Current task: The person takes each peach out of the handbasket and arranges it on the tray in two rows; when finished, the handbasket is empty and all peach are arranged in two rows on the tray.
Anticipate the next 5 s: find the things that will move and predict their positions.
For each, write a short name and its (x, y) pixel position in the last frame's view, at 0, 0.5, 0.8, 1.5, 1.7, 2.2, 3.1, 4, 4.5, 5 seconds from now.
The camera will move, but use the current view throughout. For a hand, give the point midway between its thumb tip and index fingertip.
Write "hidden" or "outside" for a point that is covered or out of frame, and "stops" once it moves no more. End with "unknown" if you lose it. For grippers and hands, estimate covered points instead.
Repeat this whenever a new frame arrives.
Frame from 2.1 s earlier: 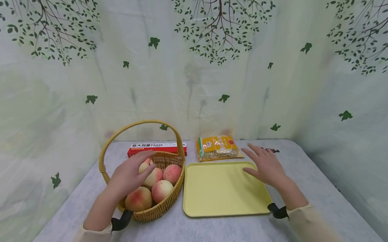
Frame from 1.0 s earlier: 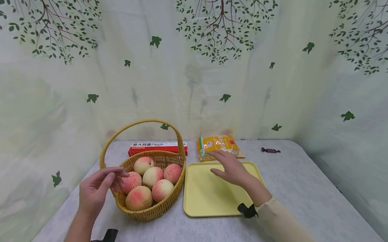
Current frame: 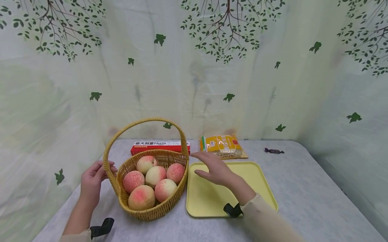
pink and cream peach: (166, 190) (166, 190) (166, 190) (166, 190) (166, 190) (165, 189) (164, 189) (173, 173) (184, 167) (198, 164)
left hand: (106, 164) (120, 161) (123, 163) stops
right hand: (187, 163) (180, 166) (177, 165) (161, 178) (159, 185) (156, 188) (154, 187) (168, 167) (180, 164) (191, 160)

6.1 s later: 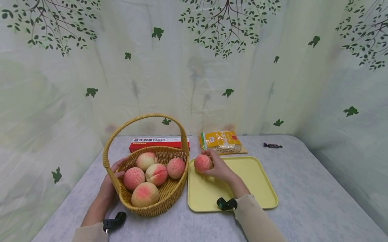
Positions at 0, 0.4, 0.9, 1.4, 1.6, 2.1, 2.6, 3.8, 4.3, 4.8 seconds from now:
right hand: (196, 162) (197, 162) (198, 156) (191, 153) (184, 157) (172, 165) (168, 166) (163, 167) (162, 165) (163, 163)

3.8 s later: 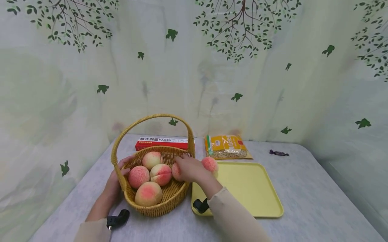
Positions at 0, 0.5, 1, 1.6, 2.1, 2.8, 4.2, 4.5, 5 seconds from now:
speckled pink peach: (179, 171) (179, 166) (180, 164) (189, 164) (208, 156) (227, 155) (233, 169) stops
right hand: (169, 167) (169, 165) (170, 163) (181, 162) (199, 152) (217, 152) (223, 166) (223, 166) (224, 160)

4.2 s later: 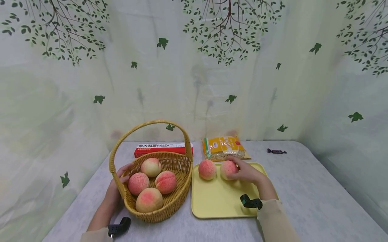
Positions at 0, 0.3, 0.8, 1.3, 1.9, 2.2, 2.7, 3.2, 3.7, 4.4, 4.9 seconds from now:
right hand: (220, 167) (220, 168) (220, 161) (205, 155) (187, 162) (174, 169) (164, 175) (158, 181) (159, 181) (160, 179) (160, 177)

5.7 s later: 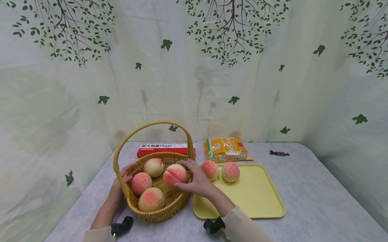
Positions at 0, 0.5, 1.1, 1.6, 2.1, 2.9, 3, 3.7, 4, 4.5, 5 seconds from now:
creased pink and cream peach: (175, 176) (181, 172) (195, 172) (210, 169) (228, 162) (250, 157) (251, 158) (255, 166) (255, 169) stops
right hand: (170, 174) (178, 169) (191, 170) (205, 167) (223, 158) (243, 151) (245, 152) (248, 160) (247, 162) stops

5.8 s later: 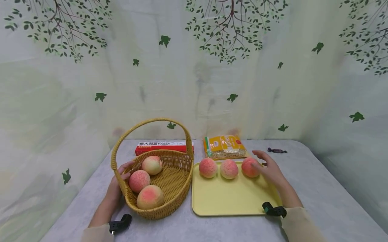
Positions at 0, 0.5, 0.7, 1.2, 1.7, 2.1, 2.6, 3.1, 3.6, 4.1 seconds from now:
right hand: (245, 156) (242, 147) (234, 146) (216, 147) (200, 152) (187, 158) (174, 169) (161, 179) (146, 187) (144, 192)

